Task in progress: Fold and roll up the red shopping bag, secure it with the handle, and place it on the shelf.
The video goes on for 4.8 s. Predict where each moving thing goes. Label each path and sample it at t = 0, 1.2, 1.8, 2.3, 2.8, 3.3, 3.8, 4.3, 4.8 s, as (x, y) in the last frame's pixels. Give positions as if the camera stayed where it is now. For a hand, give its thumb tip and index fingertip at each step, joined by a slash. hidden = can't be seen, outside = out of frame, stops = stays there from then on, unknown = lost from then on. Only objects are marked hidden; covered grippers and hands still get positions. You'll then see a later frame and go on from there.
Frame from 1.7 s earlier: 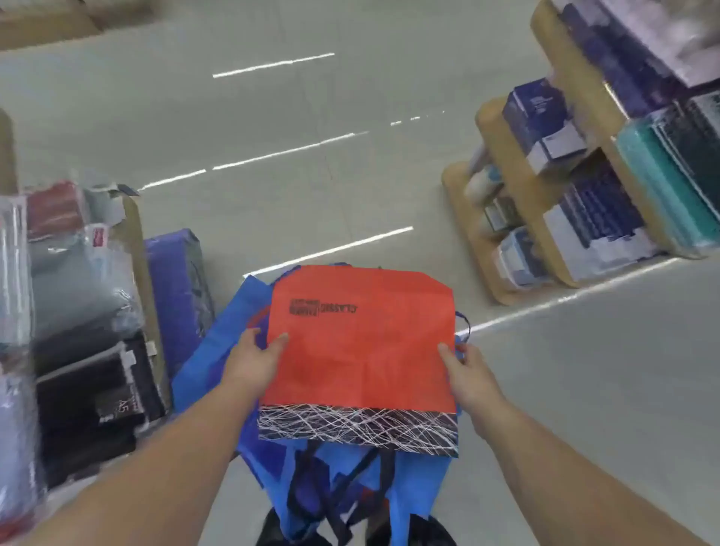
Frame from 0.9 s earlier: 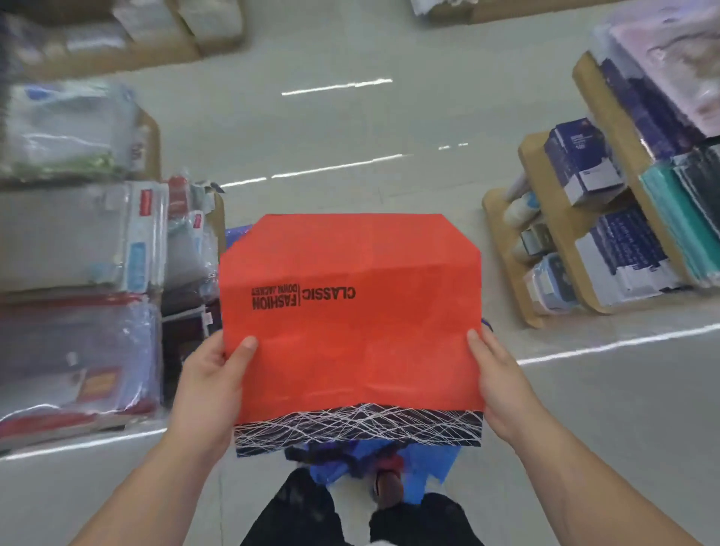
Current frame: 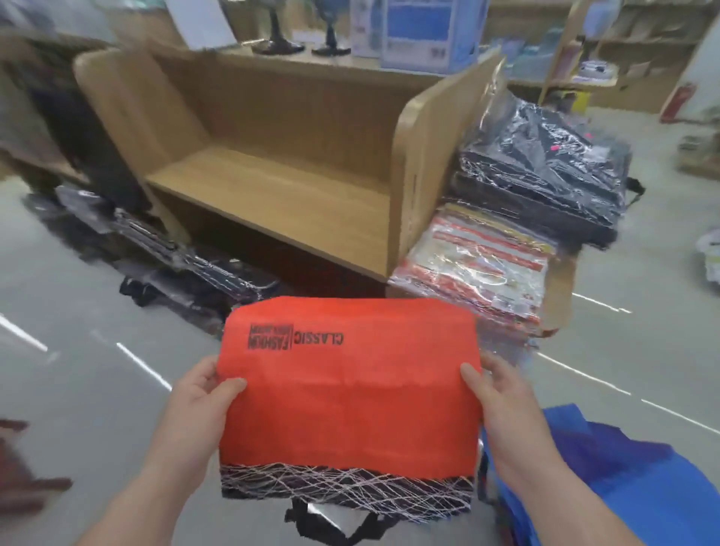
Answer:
red shopping bag with black handles: (351, 403) (260, 131) (273, 185) (280, 194) (269, 196) stops
left hand: (243, 383)/(253, 366) (203, 157)/(202, 140) (236, 197)/(234, 197) (240, 199)/(249, 198) (225, 200)/(238, 196) (222, 203)/(237, 206) (221, 202)/(233, 207) (235, 191)/(231, 185) (233, 193)/(241, 192)
right hand: (460, 371)/(456, 359) (332, 160)/(318, 141) (288, 200)/(306, 203) (306, 217)/(314, 207) (289, 220)/(301, 222) (298, 223)/(300, 219) (271, 236)/(292, 225) (299, 209)/(308, 206) (294, 215)/(297, 213)

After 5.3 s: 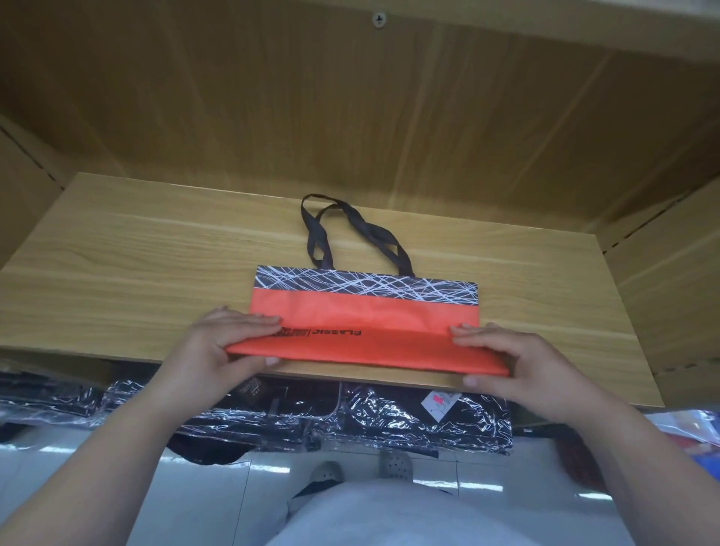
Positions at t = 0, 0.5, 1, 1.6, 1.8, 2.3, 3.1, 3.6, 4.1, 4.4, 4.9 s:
red shopping bag with black handles: (366, 322) (369, 309) (366, 315) (343, 321) (317, 313) (372, 308) (372, 304) (384, 333) (385, 329) (385, 330) (385, 337)
left hand: (280, 364)/(283, 327) (279, 308)/(264, 287) (290, 312)/(267, 284) (254, 294)/(253, 294) (255, 268)/(262, 267) (354, 281)/(356, 260) (404, 365)/(395, 324) (393, 397)/(391, 341) (377, 330)/(371, 303) (377, 305)/(369, 303) (382, 309)/(375, 306)
right hand: (462, 381)/(450, 342) (457, 303)/(471, 284) (387, 358)/(371, 324) (350, 378)/(344, 328) (318, 376)/(316, 324) (415, 356)/(404, 333) (422, 356)/(407, 322) (411, 400)/(395, 349) (398, 327)/(398, 313) (396, 312)/(393, 303) (380, 331)/(388, 303)

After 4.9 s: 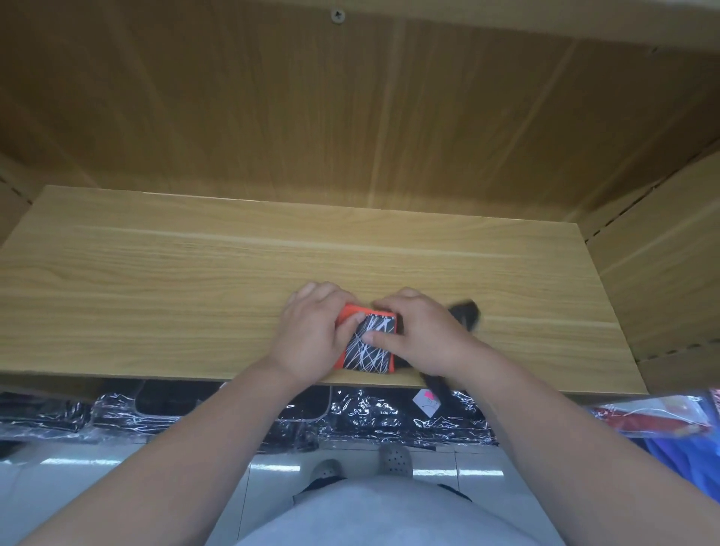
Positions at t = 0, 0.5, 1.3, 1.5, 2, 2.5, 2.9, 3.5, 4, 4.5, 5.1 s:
red shopping bag with black handles: (367, 339) (362, 325) (330, 311) (342, 308) (340, 263) (320, 255) (348, 298) (373, 317) (380, 317) (385, 321) (373, 323)
left hand: (361, 312)/(356, 307) (352, 294)/(354, 277) (323, 287)/(318, 270) (338, 291)/(333, 274) (331, 232)/(324, 217) (310, 237)/(302, 219) (348, 277)/(347, 262) (357, 303)/(370, 302) (392, 331)/(392, 315) (389, 307)/(377, 327) (367, 316)/(375, 325)
right hand: (361, 334)/(369, 304) (359, 311)/(362, 294) (436, 265)/(433, 288) (446, 307)/(427, 309) (455, 242)/(393, 278) (467, 248)/(406, 342) (420, 268)/(389, 307) (382, 318)/(377, 344) (427, 294)/(400, 257) (393, 324)/(410, 303) (393, 317)/(390, 312)

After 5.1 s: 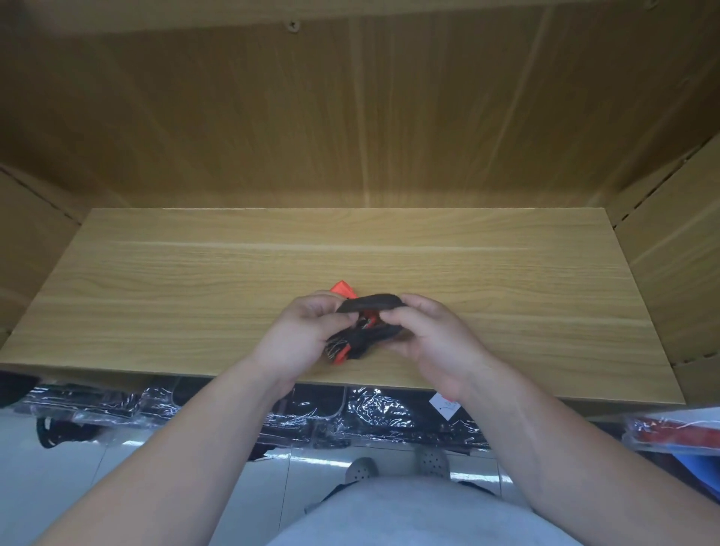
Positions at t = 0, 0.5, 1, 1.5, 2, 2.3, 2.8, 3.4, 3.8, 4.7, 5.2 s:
red shopping bag with black handles: (356, 323) (356, 317) (349, 319) (331, 327) (316, 323) (303, 321) (301, 321) (327, 341) (314, 343) (316, 374) (323, 328)
left hand: (352, 317)/(358, 325) (337, 310)/(342, 323) (333, 309)/(333, 275) (315, 311)/(325, 290) (295, 304)/(306, 281) (284, 302)/(293, 279) (280, 300)/(293, 288) (313, 304)/(324, 289) (298, 286)/(310, 300) (312, 311)/(295, 336) (300, 271)/(313, 288)
right hand: (375, 317)/(372, 313) (384, 295)/(374, 304) (382, 292)/(375, 320) (355, 306)/(349, 328) (334, 318)/(325, 327) (322, 332)/(308, 338) (322, 290)/(312, 307) (327, 294)/(340, 328) (313, 285)/(346, 328) (325, 315)/(337, 345) (349, 278)/(334, 297)

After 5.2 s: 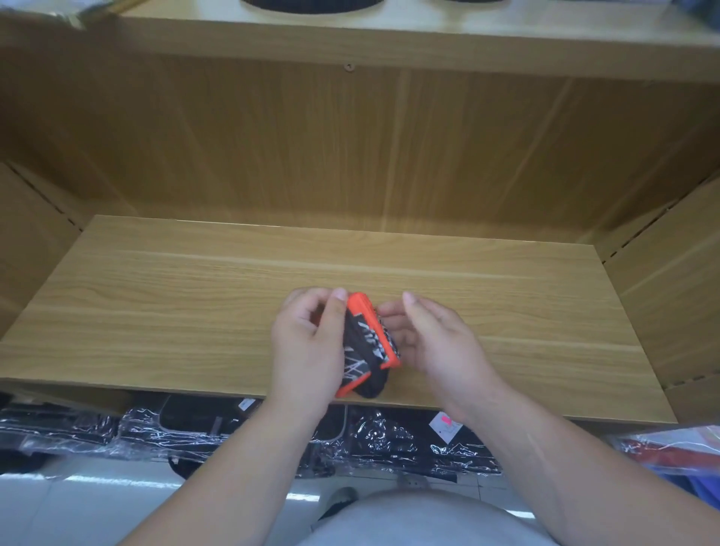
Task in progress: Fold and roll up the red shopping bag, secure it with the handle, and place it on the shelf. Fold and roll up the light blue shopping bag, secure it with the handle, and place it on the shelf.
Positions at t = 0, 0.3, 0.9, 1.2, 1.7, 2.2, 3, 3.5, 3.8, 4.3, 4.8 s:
red shopping bag with black handles: (363, 344) (390, 335) (357, 324) (286, 315) (142, 247) (101, 223) hidden hidden hidden hidden hidden
left hand: (343, 288)/(354, 305) (388, 318)/(387, 295) (338, 314)/(340, 299) (277, 313)/(265, 296) (118, 291)/(129, 266) (105, 273)/(103, 239) (334, 374)/(337, 346) outside outside outside outside
right hand: (390, 297)/(374, 314) (403, 314)/(400, 299) (382, 304)/(381, 289) (302, 317)/(305, 284) (137, 244)/(158, 240) (114, 224)/(118, 215) (398, 423)/(415, 405) outside outside outside outside

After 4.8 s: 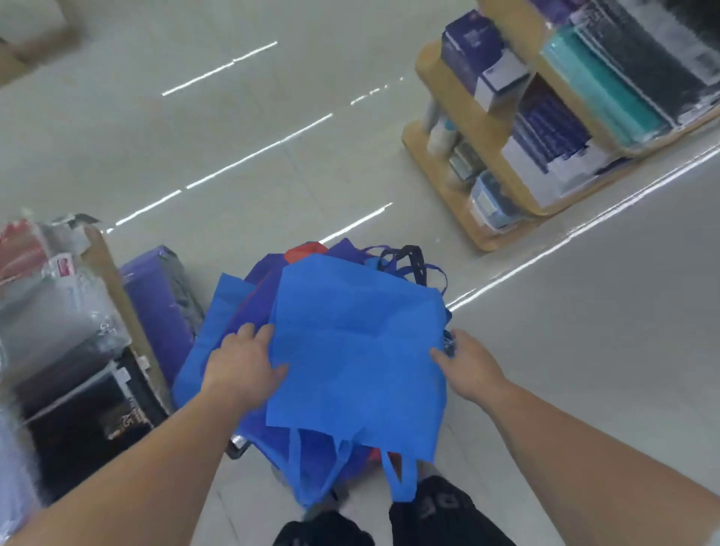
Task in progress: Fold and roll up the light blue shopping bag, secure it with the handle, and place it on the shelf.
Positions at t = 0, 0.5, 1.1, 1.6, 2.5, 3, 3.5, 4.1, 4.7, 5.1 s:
light blue shopping bag: (357, 355) (350, 358) (53, 483) outside hidden hidden hidden hidden outside outside
left hand: (289, 361)/(270, 321) (287, 316)/(288, 321) outside unknown
right hand: (430, 350)/(439, 342) (413, 334)/(412, 328) (283, 391)/(318, 328) outside unknown

